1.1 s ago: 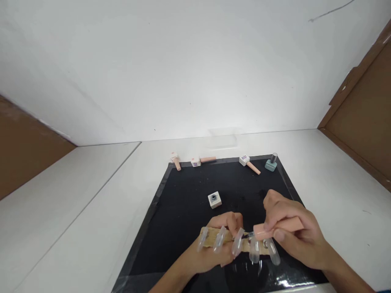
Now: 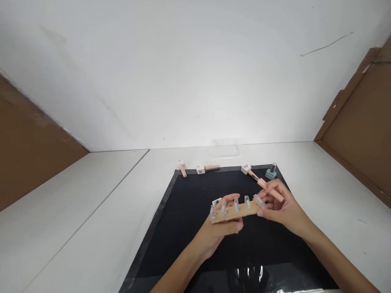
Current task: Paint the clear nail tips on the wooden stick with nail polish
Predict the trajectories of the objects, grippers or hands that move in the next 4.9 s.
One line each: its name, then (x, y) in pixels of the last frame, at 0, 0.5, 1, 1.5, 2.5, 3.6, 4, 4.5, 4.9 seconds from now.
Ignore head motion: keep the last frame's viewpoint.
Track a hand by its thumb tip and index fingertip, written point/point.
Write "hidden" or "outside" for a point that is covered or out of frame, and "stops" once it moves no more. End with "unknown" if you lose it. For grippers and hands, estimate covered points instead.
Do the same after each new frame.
wooden stick with clear nail tips: (236, 211) (260, 236) (255, 237) stops
peach nail polish brush cap: (270, 190) (294, 226) (297, 219) (263, 210) (267, 201) stops
white square open nail polish bottle: (217, 202) (218, 207) (219, 204) (228, 211) (225, 215) (230, 219) stops
left hand: (246, 227)/(239, 199) (219, 210)/(217, 196) (220, 212)/(220, 209) (228, 218)/(223, 210) (230, 220)/(231, 213) (235, 222)/(236, 216) (237, 224)/(238, 214) (239, 227)/(235, 210) (237, 225)/(232, 209)
right hand: (259, 214)/(268, 197) (282, 243)/(289, 233) (291, 238)/(284, 225) (262, 211)/(250, 218) (269, 203)/(263, 202) (269, 205)/(261, 203) (268, 205)/(262, 204) stops

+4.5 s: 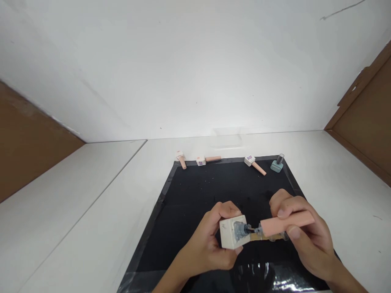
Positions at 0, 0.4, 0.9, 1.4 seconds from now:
peach nail polish brush cap: (286, 223) (286, 224) (286, 225) (290, 209)
white square open nail polish bottle: (235, 232) (234, 230) (233, 229) (231, 200)
left hand: (246, 246)/(239, 222) (242, 239)/(236, 221) (239, 235)/(232, 221) (235, 207)/(232, 200)
right hand: (292, 226)/(281, 224) (290, 229)/(279, 227) (288, 229)/(279, 226) (295, 201)/(285, 211)

